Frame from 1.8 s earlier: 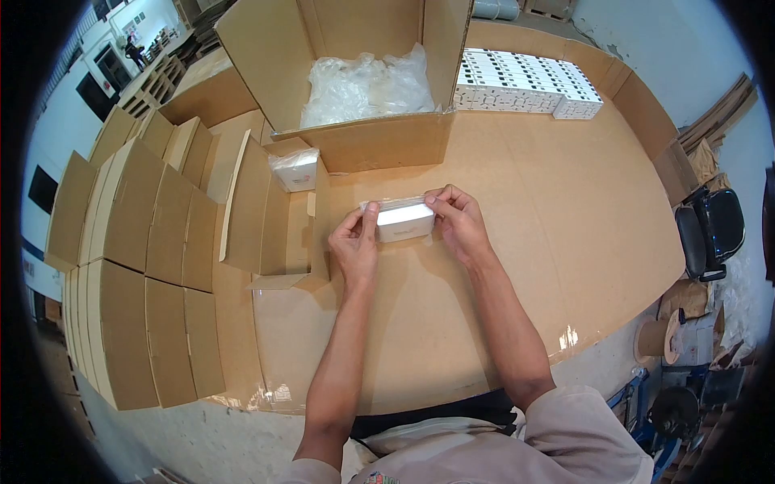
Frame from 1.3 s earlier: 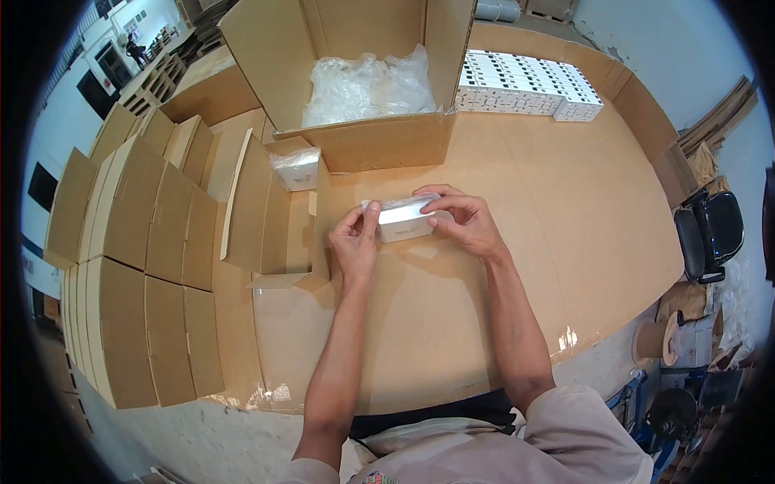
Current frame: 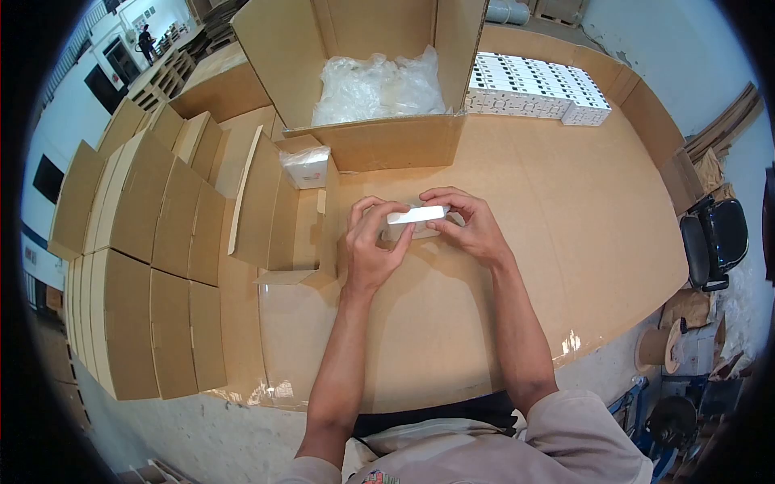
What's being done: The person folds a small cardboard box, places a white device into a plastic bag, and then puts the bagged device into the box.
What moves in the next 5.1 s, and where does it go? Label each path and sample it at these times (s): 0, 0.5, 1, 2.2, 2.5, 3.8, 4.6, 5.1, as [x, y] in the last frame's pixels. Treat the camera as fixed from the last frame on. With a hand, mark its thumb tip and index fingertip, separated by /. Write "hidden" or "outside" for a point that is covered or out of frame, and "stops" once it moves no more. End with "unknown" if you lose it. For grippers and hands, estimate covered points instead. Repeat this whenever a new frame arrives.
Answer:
white device in clear plastic bag: [415, 220] [415, 219] [414, 221] [386, 169] [319, 147] [303, 165] [307, 180] [309, 173]
left hand: [407, 227]/[404, 211] [410, 224]/[397, 201] [409, 222]/[398, 199] [364, 364]/[349, 340] [360, 363]/[346, 340] [361, 363]/[347, 341] [361, 364]/[347, 340] [417, 279]/[411, 246]
right hand: [433, 225]/[424, 208] [430, 224]/[426, 204] [434, 226]/[429, 212] [409, 188]/[415, 165] [342, 160]/[345, 136] [320, 165]/[309, 152] [317, 171]/[317, 164] [451, 183]/[448, 161]

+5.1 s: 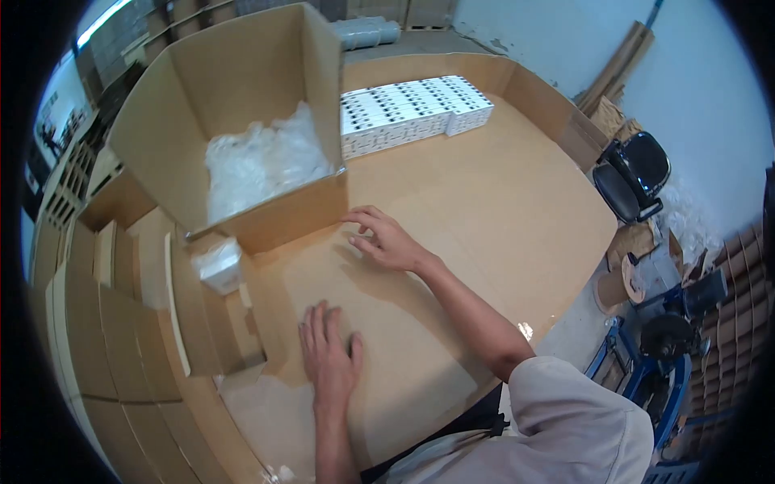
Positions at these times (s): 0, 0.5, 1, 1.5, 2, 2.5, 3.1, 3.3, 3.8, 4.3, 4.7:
white square device with logo: hidden [467, 118] [469, 119] [470, 137] [413, 201] [327, 255] stops
left hand: [353, 339]/[336, 312] [336, 260]/[324, 241] [334, 261]/[325, 241] [337, 257]/[327, 240] [326, 276]/[319, 259] [307, 266]/[303, 257] [310, 276]/[300, 261] [309, 276]/[299, 261] [310, 277]/[300, 262] [310, 276]/[301, 262] [296, 276]/[286, 256]
right hand: [352, 240]/[343, 219] [466, 156]/[468, 132] [478, 129]/[474, 114] [480, 139]/[476, 130] [424, 201]/[418, 186] [349, 264]/[339, 253] [351, 256]/[352, 234] [351, 257]/[351, 236] [351, 257]/[350, 237] [352, 258]/[348, 236] [368, 255]/[359, 228]

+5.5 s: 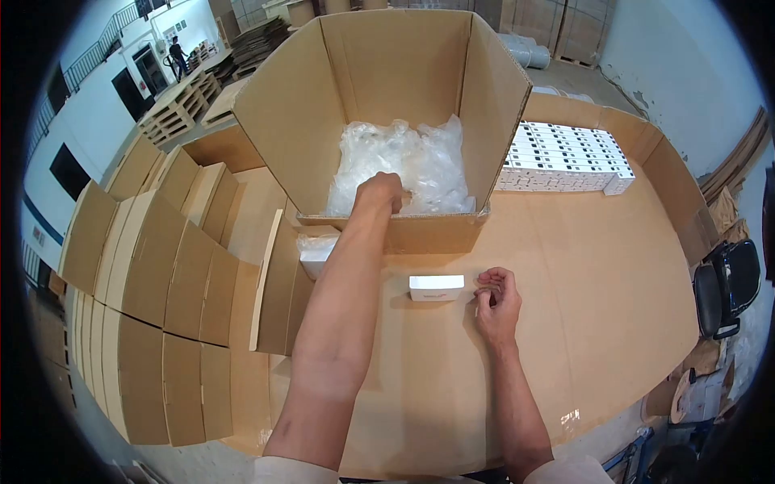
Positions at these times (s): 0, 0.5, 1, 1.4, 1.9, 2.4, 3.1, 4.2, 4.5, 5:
clear plastic bag: hidden [410, 154] [408, 147] [417, 111] [430, 308] [442, 345] [430, 338] [435, 315] [446, 306] [446, 297]
left hand: [390, 205]/[391, 191] [418, 150]/[404, 157] [413, 150]/[398, 136] [410, 118]/[398, 107] [419, 318]/[407, 295] [436, 344]/[428, 320] [399, 315]/[391, 315] [394, 320]/[387, 315] [413, 324]/[404, 324] [427, 334]/[417, 324]
right hand: [486, 288]/[488, 272] [486, 290]/[487, 275] [486, 289]/[487, 276] [488, 289]/[489, 276] [490, 288]/[490, 279] [453, 327]/[453, 323] [480, 308]/[476, 307] [459, 352]/[457, 344] [461, 339]/[464, 339] [465, 331]/[468, 324]

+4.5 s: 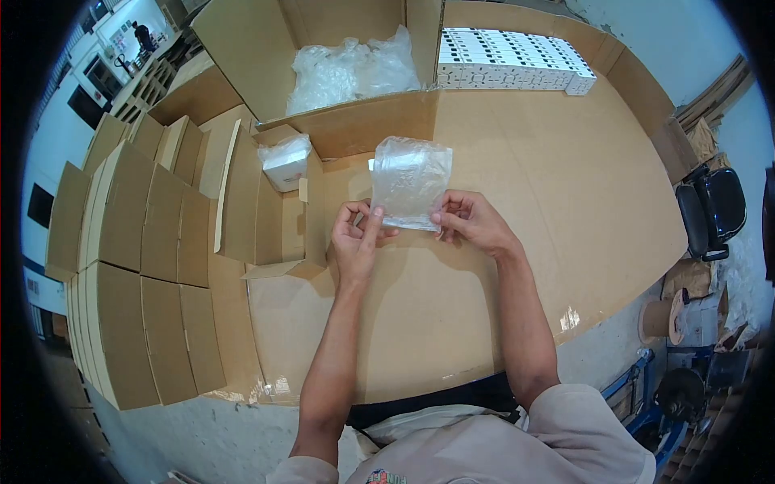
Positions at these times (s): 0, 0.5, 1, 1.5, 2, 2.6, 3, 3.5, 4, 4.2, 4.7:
clear plastic bag: [409, 184] [408, 176] [413, 173] [411, 178] [411, 191] [400, 214] [399, 225] [397, 229] [405, 230] stops
left hand: [378, 208]/[369, 211] [396, 219]/[384, 211] [396, 222]/[388, 214] [389, 216]/[385, 204] [378, 209]/[380, 207] [355, 203]/[367, 211] [353, 202]/[361, 214] [363, 203]/[361, 207] [403, 220]/[380, 204] [403, 220]/[382, 205] [412, 228]/[392, 207]
right hand: [431, 217]/[435, 220] [434, 210]/[436, 202] [449, 199]/[447, 192] [445, 202]/[446, 193] [444, 194]/[444, 186] [430, 206]/[433, 205] [420, 197]/[421, 208] [428, 188]/[426, 204] [424, 207]/[427, 185] [422, 211]/[424, 195] [425, 208]/[426, 201]

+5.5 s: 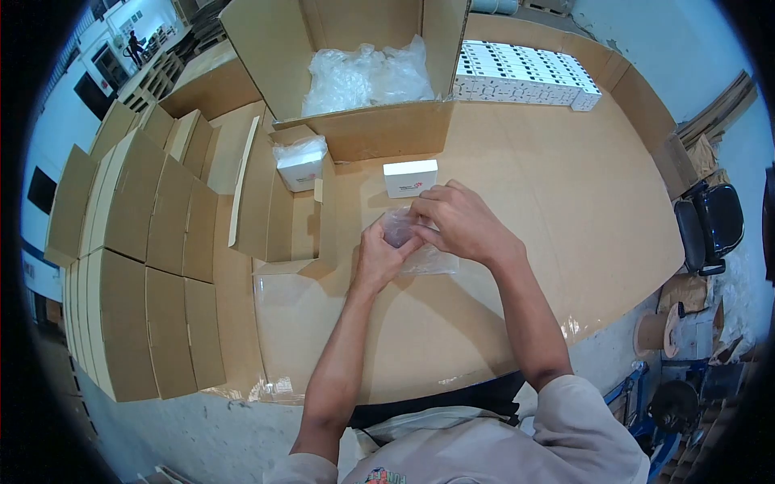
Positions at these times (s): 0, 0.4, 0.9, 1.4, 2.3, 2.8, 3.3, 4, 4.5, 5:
white square device with logo: [411, 178] [411, 178] [410, 178] [415, 177] [424, 164] [420, 175] [421, 188] [414, 198] [410, 205] [412, 227]
clear plastic bag: [418, 244] [417, 244] [422, 233] [421, 232] [419, 235] [418, 235] [420, 238] [412, 236] [410, 238] [410, 222]
left hand: [425, 239]/[411, 218] [424, 244]/[414, 235] [423, 240]/[412, 232] [422, 240]/[412, 230] [418, 237]/[405, 226] [417, 235]/[406, 224] [418, 229]/[406, 210] [392, 209]/[392, 203] stops
right hand: [421, 229]/[418, 214] [417, 220]/[413, 210] [438, 181]/[436, 160] [435, 179]/[433, 163] [456, 171]/[462, 160] [452, 177]/[456, 165] [448, 181]/[451, 167] [437, 191]/[438, 171] [430, 205]/[430, 179] [434, 205]/[433, 200]

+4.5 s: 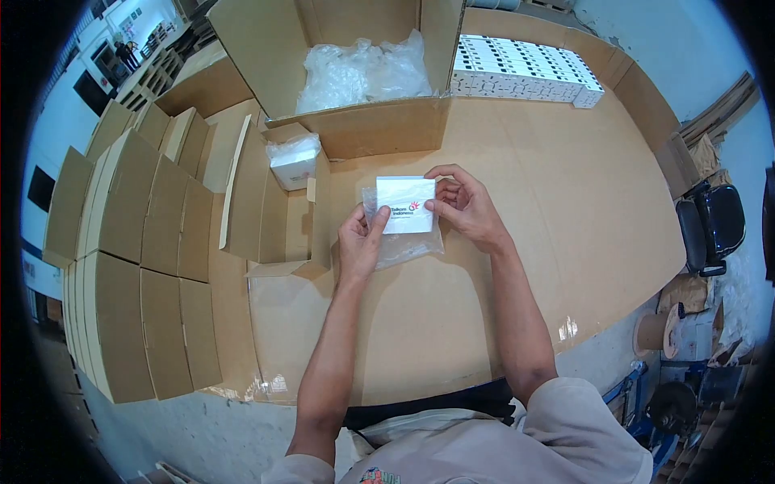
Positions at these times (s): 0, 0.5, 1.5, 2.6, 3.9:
white square device with logo: [406, 204] [408, 228] [410, 216] stops
clear plastic bag: [406, 238] [405, 223] [407, 216] stops
left hand: [386, 207]/[387, 202] [390, 211]/[390, 205] [390, 221]/[389, 209] [379, 208]/[367, 197] [383, 208]/[371, 197]
right hand: [425, 205]/[425, 179] [430, 205]/[429, 200] [437, 219]/[424, 209] [435, 196]/[432, 193] [420, 225]/[416, 205]

